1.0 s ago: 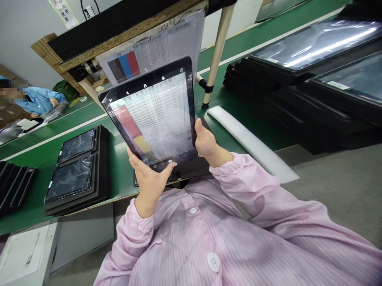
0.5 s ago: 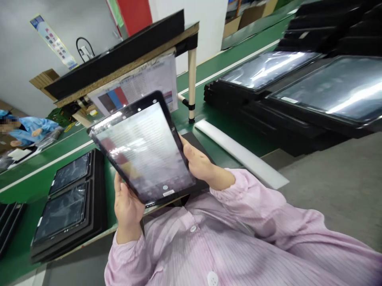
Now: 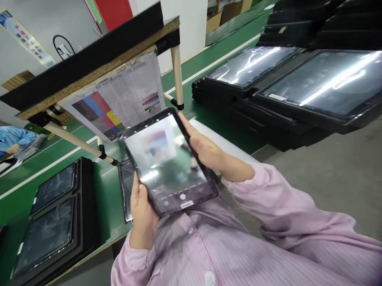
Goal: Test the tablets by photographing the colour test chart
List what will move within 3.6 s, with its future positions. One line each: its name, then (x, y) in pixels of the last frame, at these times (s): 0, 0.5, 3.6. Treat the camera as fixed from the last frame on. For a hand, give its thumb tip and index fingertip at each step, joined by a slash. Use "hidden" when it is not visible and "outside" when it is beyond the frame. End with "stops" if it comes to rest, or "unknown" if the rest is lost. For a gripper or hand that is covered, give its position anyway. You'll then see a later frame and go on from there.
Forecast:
black tablet: (169, 163) (182, 165) (161, 168)
left hand: (142, 182)/(134, 170) (158, 189)/(155, 173) unknown
right hand: (194, 131)/(178, 115) (187, 150)/(180, 146) (86, 256)/(85, 229)

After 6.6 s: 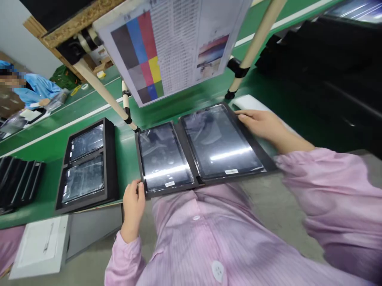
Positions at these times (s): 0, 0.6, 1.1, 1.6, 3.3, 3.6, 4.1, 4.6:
left hand: (140, 184)/(141, 183) (173, 124)/(168, 122) (175, 125)/(170, 122) (168, 149)/(165, 143) unknown
right hand: (240, 117)/(237, 117) (216, 122)/(224, 108) (218, 119)/(222, 111) unknown

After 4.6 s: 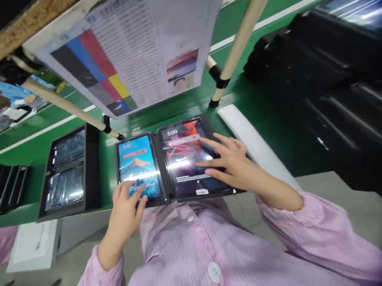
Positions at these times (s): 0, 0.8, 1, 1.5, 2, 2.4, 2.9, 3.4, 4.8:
white foam strip: (257, 147) (222, 152) (210, 154) (207, 152) (220, 156) (308, 188) (264, 159) (245, 159) (282, 171)
left hand: (143, 198)/(148, 186) (131, 211)/(135, 198) (134, 211)/(138, 199) (132, 209)/(136, 197) (151, 207)/(156, 194) (188, 199)/(194, 187) (145, 205)/(148, 193) (146, 207)/(149, 194) (139, 206)/(145, 192)

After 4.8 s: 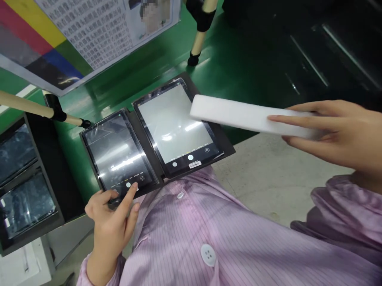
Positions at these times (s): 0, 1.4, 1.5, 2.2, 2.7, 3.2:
black tablet: (118, 157) (116, 157) (112, 158) (78, 120) (82, 121) (77, 126)
white foam strip: (278, 122) (246, 118) stops
left hand: (132, 199)/(135, 182) (89, 181)/(89, 167) (85, 190)/(84, 171) (139, 187)/(48, 191) (142, 181)/(46, 195) (146, 185)/(49, 195)
right hand: (280, 132)/(270, 115) (178, 142)/(172, 116) (156, 159)/(148, 131) (173, 127)/(136, 117) (168, 125)/(131, 121) (167, 124)/(129, 120)

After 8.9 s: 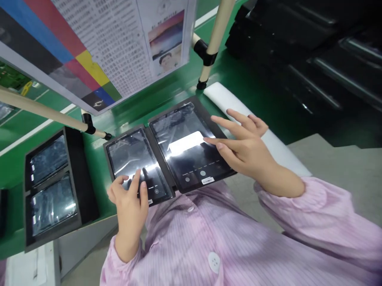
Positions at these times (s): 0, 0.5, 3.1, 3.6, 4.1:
deep black foam tray with two tablets: (53, 183) (53, 183) (53, 183) (66, 184) (78, 186)
left hand: (140, 184)/(139, 172) (138, 181)/(136, 168) (189, 166)/(194, 158) unknown
right hand: (215, 141)/(203, 142) (229, 135)/(215, 130) unknown

